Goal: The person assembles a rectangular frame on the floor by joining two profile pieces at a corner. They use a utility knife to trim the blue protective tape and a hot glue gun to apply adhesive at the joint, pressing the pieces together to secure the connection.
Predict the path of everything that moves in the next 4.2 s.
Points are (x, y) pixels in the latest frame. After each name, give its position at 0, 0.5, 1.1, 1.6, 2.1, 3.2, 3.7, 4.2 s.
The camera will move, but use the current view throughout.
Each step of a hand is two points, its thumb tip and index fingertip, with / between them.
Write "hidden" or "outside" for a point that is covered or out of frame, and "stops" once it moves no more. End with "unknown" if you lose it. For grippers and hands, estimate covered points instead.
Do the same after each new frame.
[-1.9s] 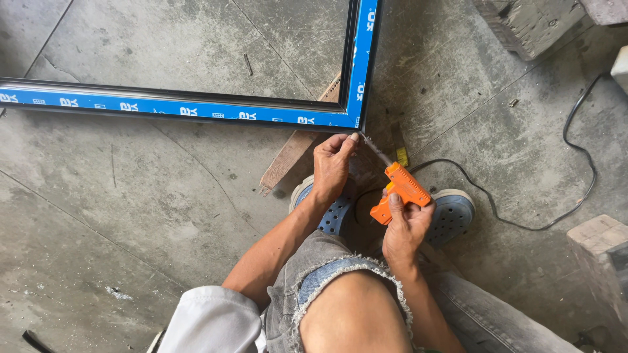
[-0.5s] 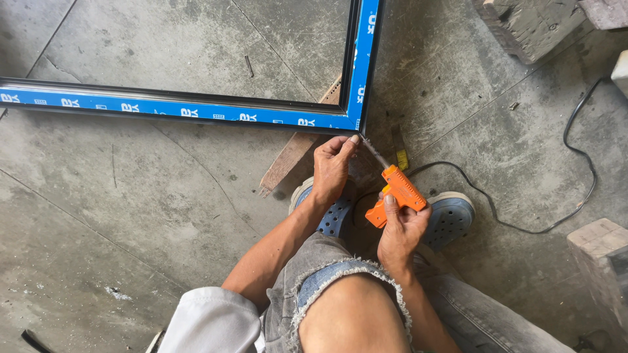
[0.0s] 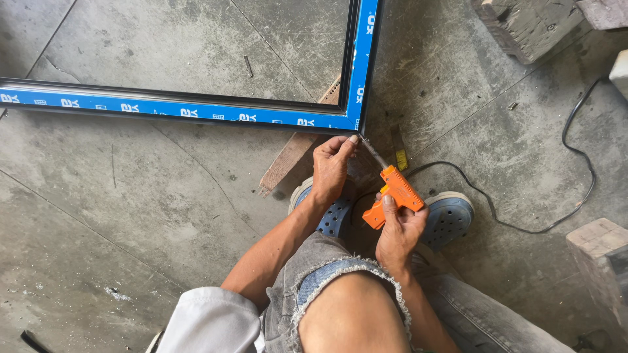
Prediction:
orange corded glue gun: (396, 191) (397, 192) (413, 202) (418, 197) (413, 194) (408, 195) (454, 143) (458, 118)
left hand: (358, 136)/(360, 141) (357, 136)/(360, 141) (362, 137)/(360, 145) (362, 135)/(359, 143) (363, 143)/(363, 141) (354, 139)/(356, 143) (366, 138)/(364, 141) (344, 124)/(345, 134)
right hand: (386, 197)/(405, 193) (386, 197)/(405, 193) (403, 206)/(422, 201) (409, 202)/(429, 200) (402, 202)/(423, 197) (396, 201)/(417, 198) (443, 147)/(457, 145) (399, 147)/(414, 130)

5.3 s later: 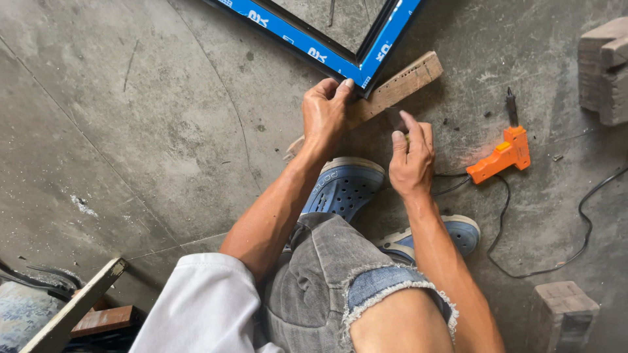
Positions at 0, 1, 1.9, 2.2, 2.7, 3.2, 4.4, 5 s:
black rectangular frame with blue tape: (299, 39) (293, 36) (295, 34) (294, 33) (293, 34) (296, 32) (307, 56) (306, 55)
orange corded glue gun: (509, 151) (509, 151) (509, 151) (509, 151) (509, 151) (509, 151) (420, 172) (416, 167)
utility blade with yellow handle: (395, 120) (382, 99) (376, 95) (375, 97) (425, 119) stops
left hand: (352, 84)/(351, 88) (370, 108)/(353, 96) (369, 102)/(353, 97) (369, 103)/(353, 97) (374, 104)/(352, 99) (357, 74)/(340, 74) (393, 109)/(389, 116) (391, 107)/(387, 114)
right hand: (402, 130)/(404, 111) (385, 97)/(386, 95) (384, 96)/(384, 95) (388, 95)/(386, 101) (429, 124)/(430, 121) (449, 133)/(488, 137) (406, 180)/(434, 175) (404, 176)/(430, 169)

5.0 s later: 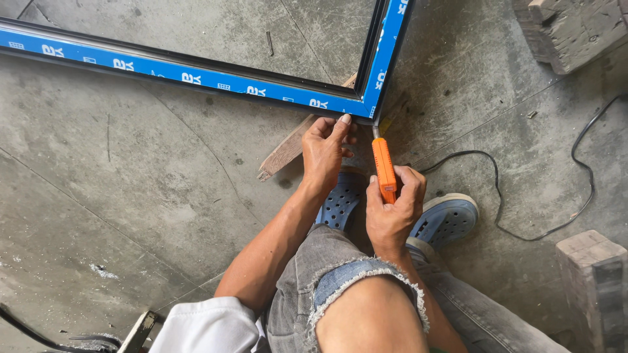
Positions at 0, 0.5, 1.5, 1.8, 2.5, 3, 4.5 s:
orange corded glue gun: (384, 166) (381, 165) (379, 166) (374, 164) (379, 163) (396, 172) (375, 163)
left hand: (348, 115)/(348, 121) (347, 114)/(348, 121) (346, 114)/(347, 122) (343, 114)/(346, 123) (340, 114)/(343, 125) (362, 126)/(363, 128) (361, 145)/(361, 149)
right hand: (377, 176)/(398, 165) (376, 175)/(394, 165) (378, 178)/(389, 164) (375, 177)/(385, 162) (379, 175)/(390, 159) (394, 185)/(408, 170) (376, 176)/(386, 161)

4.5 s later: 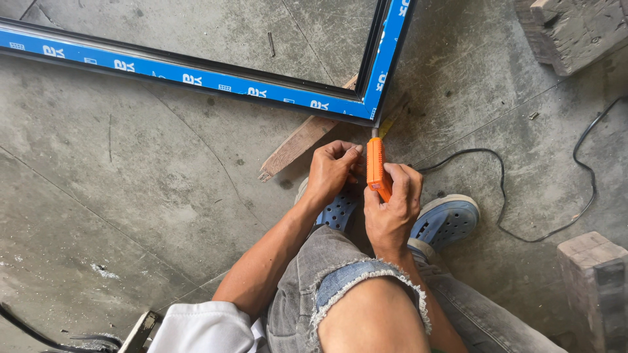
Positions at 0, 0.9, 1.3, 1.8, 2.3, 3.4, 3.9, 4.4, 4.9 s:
orange corded glue gun: (376, 165) (372, 167) (461, 181) (458, 182) (421, 185) (438, 183) outside outside outside
left hand: (362, 146)/(362, 150) (361, 144)/(361, 149) (378, 126)/(377, 135) (375, 131)/(374, 132) (374, 127)/(374, 132) (377, 144)/(380, 165) (392, 159)/(376, 166) (352, 138)/(351, 146) (158, 50)/(134, 37)
right hand: (377, 178)/(387, 163) (376, 182)/(381, 163) (441, 188)/(473, 188) (441, 183)/(466, 182) (418, 192)/(424, 180) (437, 187)/(444, 177) outside outside (394, 58)/(399, 58)

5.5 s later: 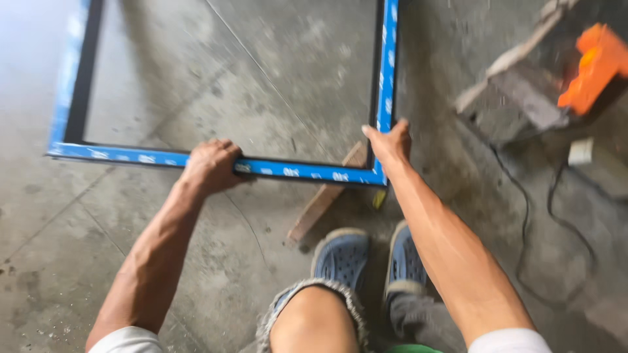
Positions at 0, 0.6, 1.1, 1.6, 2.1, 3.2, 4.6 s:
black rectangular frame with blue tape: (289, 171) (302, 131) (262, 171) (298, 175) (304, 231) (275, 205) (289, 202)
long wooden block: (324, 198) (324, 198) (324, 198) (324, 198) (324, 198) (324, 198) (380, 168)
left hand: (250, 180)/(237, 159) (237, 223)/(185, 142) (281, 202)/(221, 185) (341, 95)/(310, 118) (345, 87)/(322, 118) (356, 172)/(344, 161) (346, 198)/(348, 184)
right hand: (366, 130)/(391, 125) outside outside (317, 216)/(315, 176) (320, 204)/(328, 178) (366, 124)/(366, 120) (419, 150)/(394, 146)

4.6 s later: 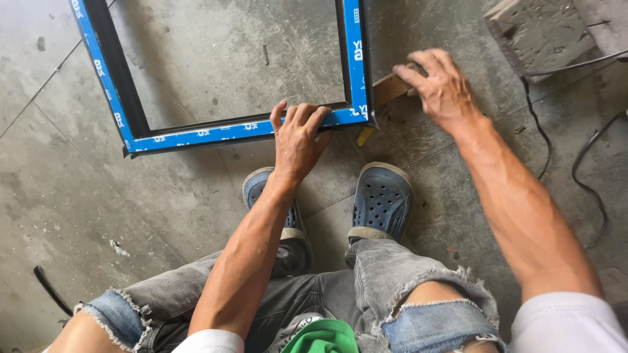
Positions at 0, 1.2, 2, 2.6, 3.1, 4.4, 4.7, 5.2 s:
black rectangular frame with blue tape: (250, 128) (260, 110) (268, 113) (253, 117) (238, 120) stops
utility blade with yellow handle: (369, 130) (369, 130) (380, 128) (425, 120) (417, 119) (382, 96) (384, 90) (392, 103)
left hand: (325, 130)/(328, 112) (331, 120)/(328, 95) (339, 125)/(335, 97) (357, 129)/(339, 109) (371, 116)/(346, 97) (374, 118)/(347, 97) (371, 115)/(348, 98) (369, 120)/(349, 100)
right hand: (432, 75)/(400, 67) (383, 137)/(419, 117) (371, 139)/(413, 108) (405, 138)/(443, 111) (405, 122)/(414, 113) (377, 107)/(376, 105) (380, 105)/(377, 107) (374, 113)/(380, 117)

